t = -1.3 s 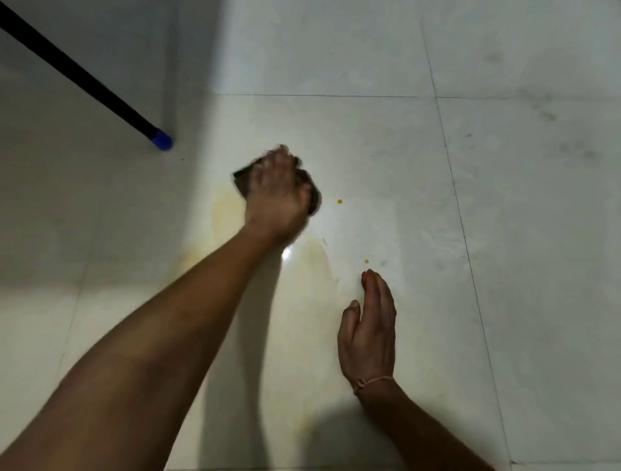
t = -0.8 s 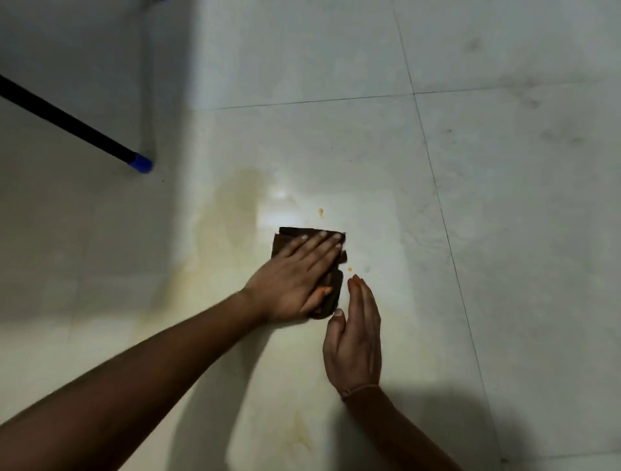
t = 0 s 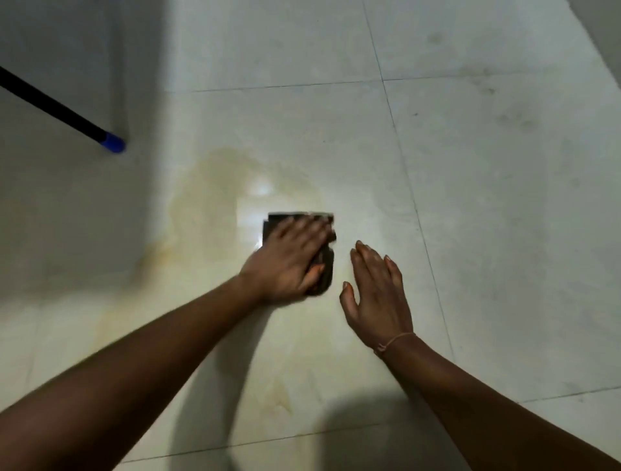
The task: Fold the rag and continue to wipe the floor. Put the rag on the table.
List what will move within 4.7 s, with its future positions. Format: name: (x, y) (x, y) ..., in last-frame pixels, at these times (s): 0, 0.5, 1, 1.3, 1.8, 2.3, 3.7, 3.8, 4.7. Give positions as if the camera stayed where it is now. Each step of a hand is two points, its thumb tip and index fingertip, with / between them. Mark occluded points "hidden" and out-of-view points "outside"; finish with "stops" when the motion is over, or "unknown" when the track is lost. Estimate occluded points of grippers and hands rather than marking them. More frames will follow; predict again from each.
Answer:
brown checked rag: (301, 249) (216, 207) (202, 333) (149, 326) (186, 396) (251, 314) outside hidden hidden
left hand: (316, 262)/(318, 227) (241, 213)/(234, 184) (230, 349)/(231, 304) (178, 336)/(170, 295) (216, 419)/(216, 362) (277, 336)/(273, 292) outside unknown
right hand: (349, 285)/(354, 253) (340, 287)/(347, 254) (295, 302)/(300, 271) (271, 313)/(277, 282) (254, 336)/(254, 306) (377, 322)/(366, 302) outside unknown

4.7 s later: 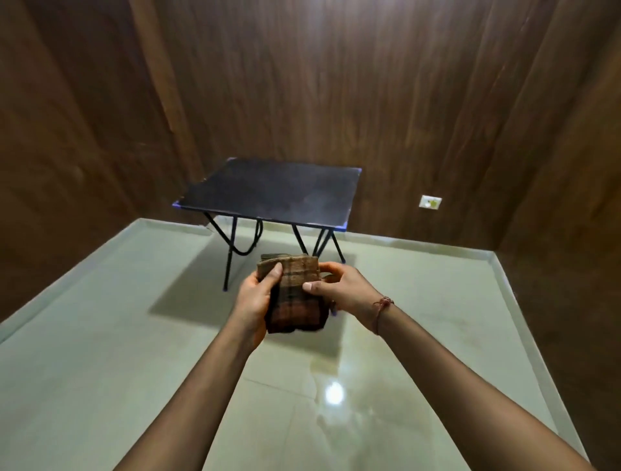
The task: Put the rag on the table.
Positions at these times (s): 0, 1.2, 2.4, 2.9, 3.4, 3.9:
brown checked rag: (294, 294) (257, 260) (290, 172) (309, 202) (325, 216) (325, 218)
left hand: (282, 264)/(289, 266) (238, 239)/(244, 231) (282, 165)/(286, 159) (303, 194)/(307, 193) (318, 219)/(315, 218) (318, 218)/(317, 214)
right hand: (302, 284)/(306, 273) (250, 195)/(248, 180) (305, 167)/(298, 161) (319, 203)/(317, 200) (333, 209)/(325, 208) (333, 219)/(338, 219)

